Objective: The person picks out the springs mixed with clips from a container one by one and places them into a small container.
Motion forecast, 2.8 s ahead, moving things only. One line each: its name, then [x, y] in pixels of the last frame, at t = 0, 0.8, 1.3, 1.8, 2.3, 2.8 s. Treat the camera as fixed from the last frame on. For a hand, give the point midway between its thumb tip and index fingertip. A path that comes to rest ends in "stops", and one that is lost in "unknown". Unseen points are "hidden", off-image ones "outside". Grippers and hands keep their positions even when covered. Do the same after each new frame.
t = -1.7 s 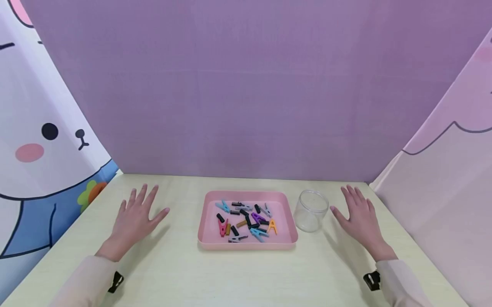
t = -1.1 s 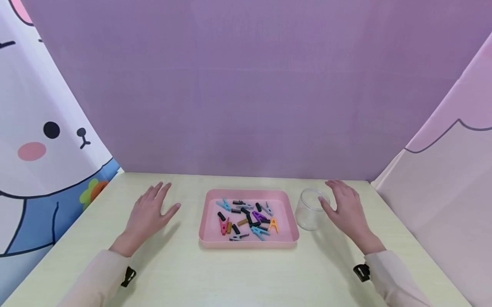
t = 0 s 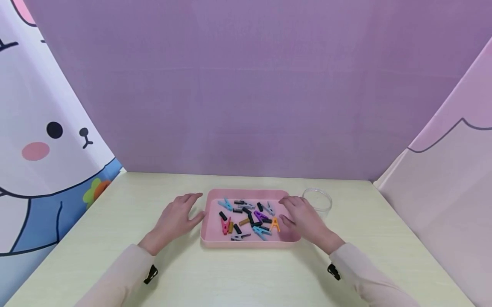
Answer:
left hand: [201, 204] [210, 211] stops
right hand: [279, 211] [268, 220] [266, 222] stops

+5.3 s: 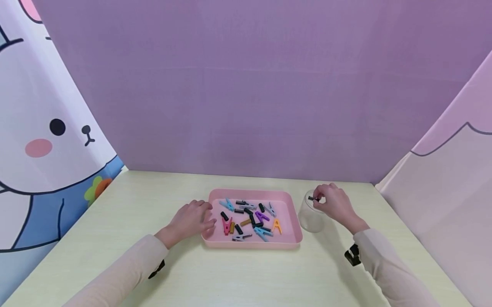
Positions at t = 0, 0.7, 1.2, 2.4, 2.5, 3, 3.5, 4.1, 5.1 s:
black coil spring: [314, 199] [318, 227] stops
right hand: [315, 201] [313, 202] [312, 201] [283, 206] [281, 209] [270, 223] [266, 229] stops

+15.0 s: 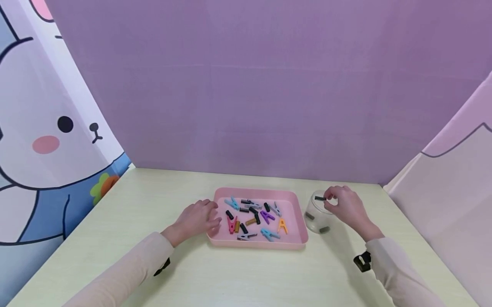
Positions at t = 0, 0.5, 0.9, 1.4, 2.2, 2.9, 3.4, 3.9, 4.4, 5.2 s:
dark green coil spring: [321, 199] [318, 201] [323, 207] [311, 224] [311, 224] hidden hidden hidden hidden hidden
right hand: [324, 201] [323, 202] [323, 205] [323, 203] [315, 197] [289, 209] [277, 214] [270, 214] [266, 209] [264, 209]

